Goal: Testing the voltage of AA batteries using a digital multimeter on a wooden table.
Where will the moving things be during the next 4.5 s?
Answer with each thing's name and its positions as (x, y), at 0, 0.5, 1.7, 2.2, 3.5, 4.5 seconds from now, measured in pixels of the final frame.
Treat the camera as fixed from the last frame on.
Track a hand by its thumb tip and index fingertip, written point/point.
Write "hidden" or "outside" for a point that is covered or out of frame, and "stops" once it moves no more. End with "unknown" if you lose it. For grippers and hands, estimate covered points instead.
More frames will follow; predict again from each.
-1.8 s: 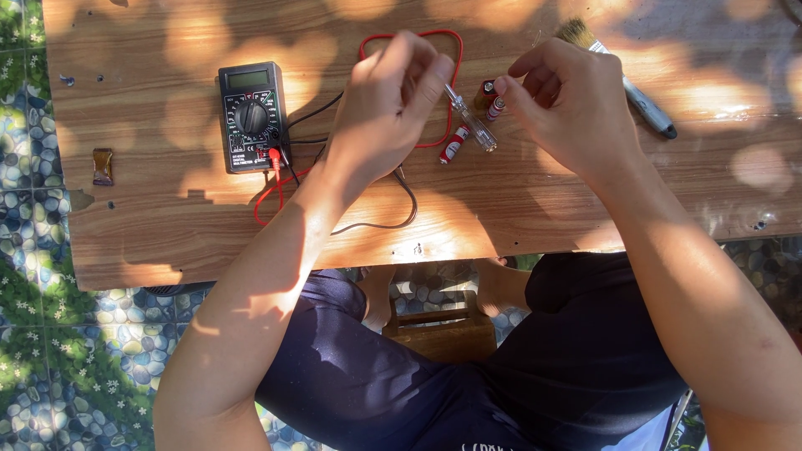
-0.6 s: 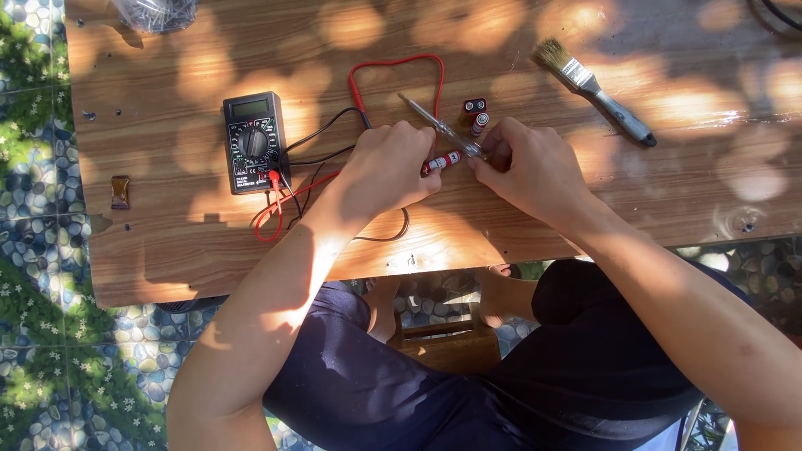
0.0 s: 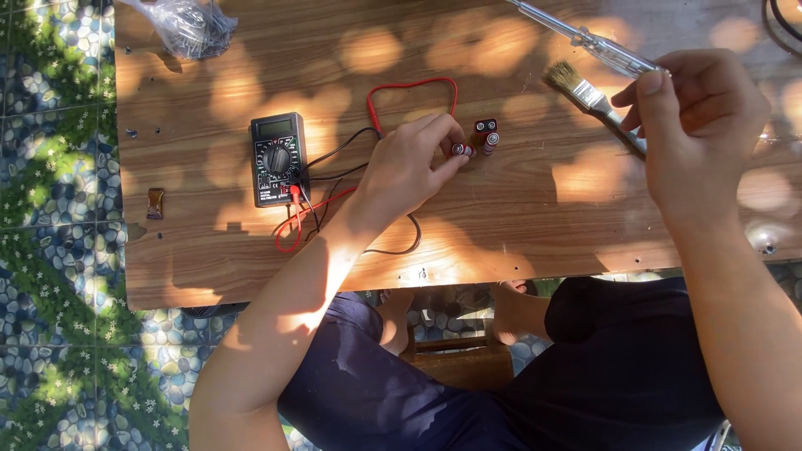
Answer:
clear tester screwdriver: (591, 43) (601, 41) (581, 43) (598, 135) (504, 283) (495, 289)
red AA battery: (461, 149) (472, 145) (482, 135) stops
left hand: (462, 159)/(456, 146) (475, 154)/(467, 143) (478, 168)/(464, 140) (512, 239)/(488, 164) (479, 316)/(476, 317) (482, 308)/(477, 320)
right hand: (650, 68)/(649, 79) (670, 62)/(668, 75) (648, 59)/(634, 78) (671, 135)/(667, 142) (481, 297)/(493, 308) (486, 303)/(479, 304)

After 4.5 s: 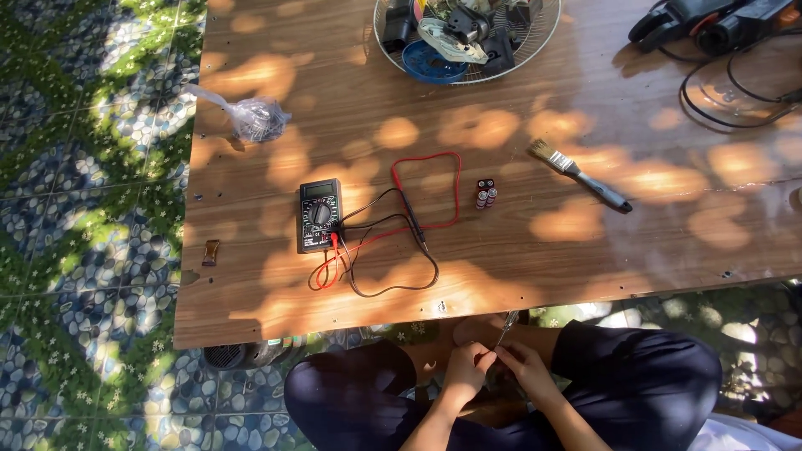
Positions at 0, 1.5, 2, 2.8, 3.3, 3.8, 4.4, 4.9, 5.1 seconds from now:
clear tester screwdriver: (504, 335) (494, 333) (498, 330) (507, 334) (616, 368) (542, 213) (523, 204) stops
black digital multimeter: (320, 215) (320, 215) (320, 215) (320, 215) (320, 215) (320, 215) (306, 205) (291, 215) (291, 215)
left hand: (493, 354)/(489, 366) (493, 357)/(484, 370) (494, 357)/(484, 370) (498, 362)/(492, 370) (503, 393)/(487, 404) (307, 262)/(288, 249) (325, 235)/(262, 215) (337, 250)/(327, 238) (395, 243)/(374, 258)
right hand: (497, 349)/(490, 351) (495, 349)/(490, 355) (495, 348)/(492, 352) (499, 345)/(497, 352) (590, 361)/(586, 347) (547, 237)/(553, 225) (531, 216)/(537, 213) (551, 215)/(550, 212) (448, 232)/(447, 229)

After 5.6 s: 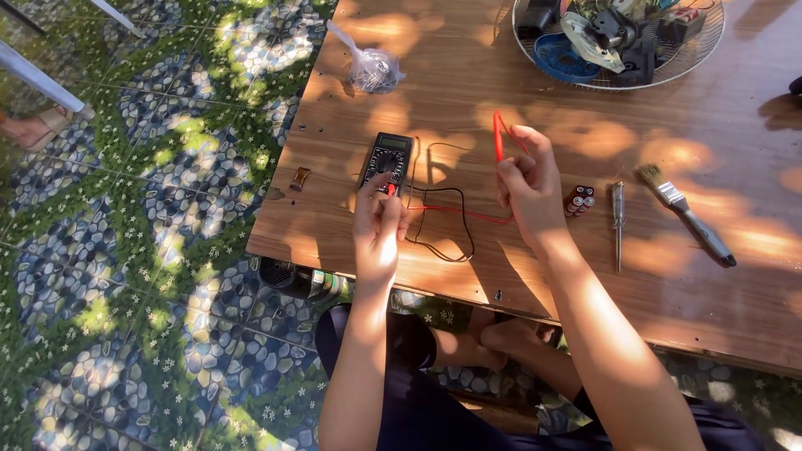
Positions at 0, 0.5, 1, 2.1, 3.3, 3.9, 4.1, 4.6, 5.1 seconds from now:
black digital multimeter: (386, 164) (386, 164) (386, 164) (386, 164) (386, 164) (386, 164) (386, 158) (391, 127) (370, 145)
red test probe: (499, 144) (538, 167) (567, 198) (495, 183) (519, 161) (518, 182) (510, 179) (531, 186) (528, 188)
black test probe: (387, 200) (420, 184) (407, 193) (441, 159) (421, 160) (494, 186) (487, 182) (506, 184) (504, 187)
left hand: (392, 202)/(397, 186) (399, 206)/(402, 194) (415, 205)/(434, 165) (461, 167)/(453, 161) (433, 176)/(433, 161) (423, 162)/(400, 148) (411, 170)/(357, 138) (412, 140)/(343, 117) (390, 163)/(329, 123)
right hand: (506, 166)/(503, 146) (534, 183)/(539, 154) (584, 193)/(549, 179) (487, 183)/(498, 167) (503, 175)/(511, 163) (511, 198)/(505, 194) (508, 200)/(502, 194) (523, 204)/(520, 191) (522, 206)/(519, 194)

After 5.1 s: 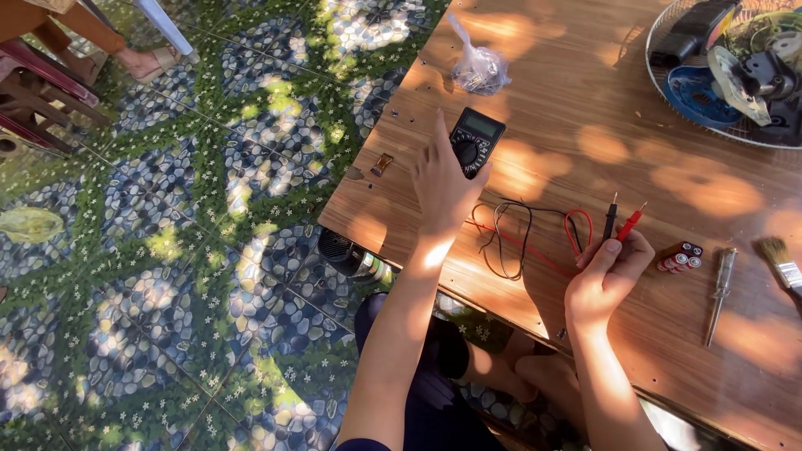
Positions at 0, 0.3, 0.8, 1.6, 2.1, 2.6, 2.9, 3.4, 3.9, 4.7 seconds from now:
black digital multimeter: (471, 145) (462, 168) (463, 173) (456, 164) (464, 153) (473, 162) (471, 162) (474, 161) stops
red test probe: (628, 227) (625, 225) (629, 226) (636, 231) (637, 229) (636, 229) (635, 230) (638, 228) (505, 235) (483, 240)
black test probe: (609, 222) (607, 222) (608, 222) (615, 225) (616, 223) (616, 224) (615, 223) (618, 221) (500, 241) (478, 244)
left hand: (487, 168)/(437, 115) (481, 187)/(437, 140) (483, 206)/(434, 161) (440, 199)/(455, 180) (477, 191)/(450, 154) (485, 197)/(451, 168) (479, 198)/(445, 166) (479, 192)/(445, 161) (448, 193)/(482, 185) (443, 201)/(476, 188)
right hand: (619, 245)/(619, 231) (617, 245)/(615, 232) (617, 244)/(615, 229) (623, 248)/(622, 232) (625, 247)/(622, 229) (623, 246)/(623, 229) (624, 246)/(623, 229) (624, 246)/(622, 228) (501, 246)/(496, 206) (485, 256)/(495, 198)

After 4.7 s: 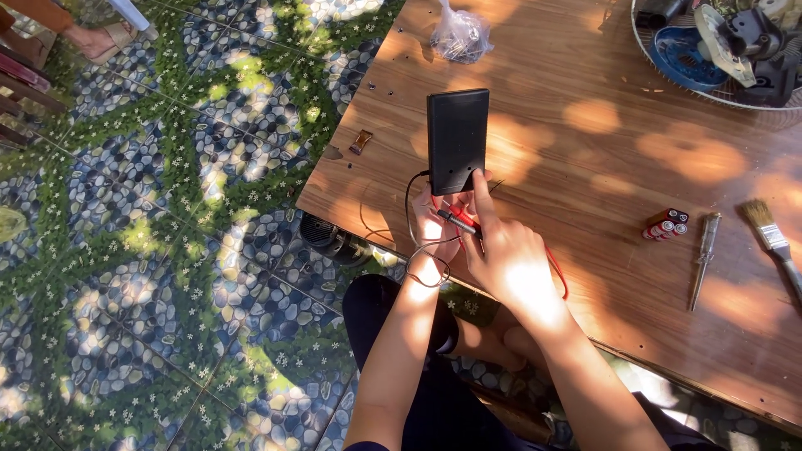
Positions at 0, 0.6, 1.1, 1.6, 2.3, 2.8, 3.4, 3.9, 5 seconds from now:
black digital multimeter: (457, 140) (447, 131) (454, 141) (452, 144) (452, 144) (452, 144) (452, 144) (452, 144) (507, 140)
red test probe: (465, 218) (573, 185) (587, 199) stops
black test probe: (460, 223) (561, 179) stops
left hand: (423, 179)/(457, 165) (459, 167)/(441, 133) (463, 173)/(449, 144) (458, 251)/(433, 220) (530, 408)/(517, 393) (522, 389)/(519, 384) (515, 321)/(522, 326) (510, 359)/(506, 368) (499, 186)/(472, 178)
right hand: (468, 235)/(476, 174) (569, 188)/(572, 173) (578, 171)/(596, 147) (517, 344)/(520, 344) (522, 341)/(540, 346) (524, 397)/(523, 382) (463, 423)/(490, 384) (498, 394)/(493, 377) (482, 395)/(502, 372)

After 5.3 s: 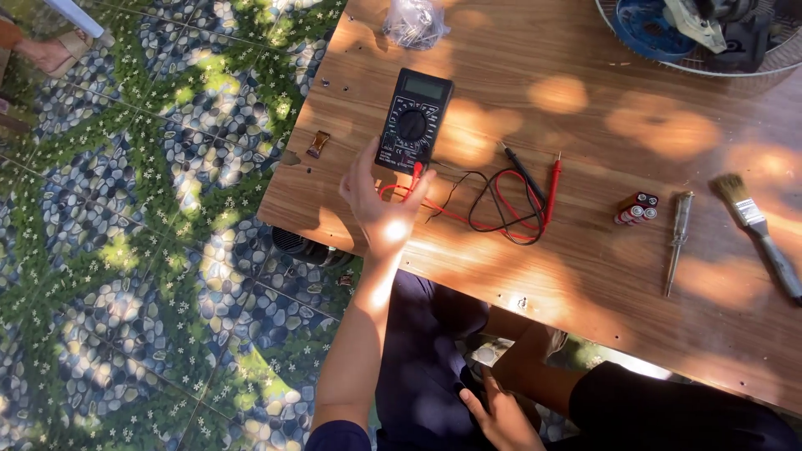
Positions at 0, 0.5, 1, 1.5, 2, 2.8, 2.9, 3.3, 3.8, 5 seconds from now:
black digital multimeter: (414, 121) (420, 142) (419, 143) (419, 143) (419, 143) (419, 143) (419, 143) (419, 143) (419, 143) (416, 132)
red test probe: (553, 189) (553, 189) (553, 189) (553, 189) (553, 189) (553, 189) (559, 184) (558, 178) (547, 186) (569, 187)
black test probe: (525, 174) (525, 174) (525, 174) (525, 174) (525, 174) (525, 174) (529, 180) (508, 174) (523, 185) (549, 183)
left hand: (433, 174)/(377, 148) (436, 181)/(389, 148) (439, 184)/(384, 146) (444, 190)/(388, 142) (450, 190)/(386, 143) (532, 156)/(499, 173) (528, 159)/(499, 169) (499, 154)/(509, 156) (525, 179)/(520, 172) (430, 171)/(380, 122)
right hand: (463, 390)/(484, 364) (465, 394)/(484, 364) (626, 362)/(642, 368) (623, 228)/(655, 183) (625, 221)/(638, 188) (559, 203)/(567, 217) (554, 202)/(573, 216) (571, 203)/(572, 202) (533, 212)/(528, 207) (545, 214)/(543, 205)

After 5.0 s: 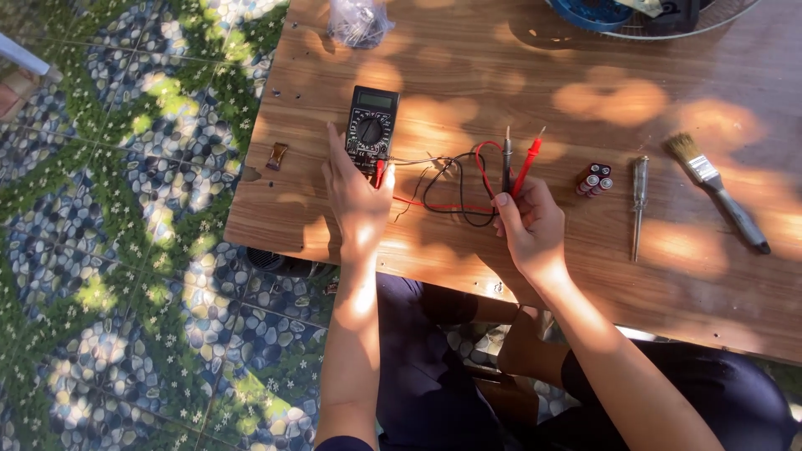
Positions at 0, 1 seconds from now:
red test probe: (526, 165) (514, 151)
left hand: (389, 167)/(330, 125) (514, 175)/(510, 188)

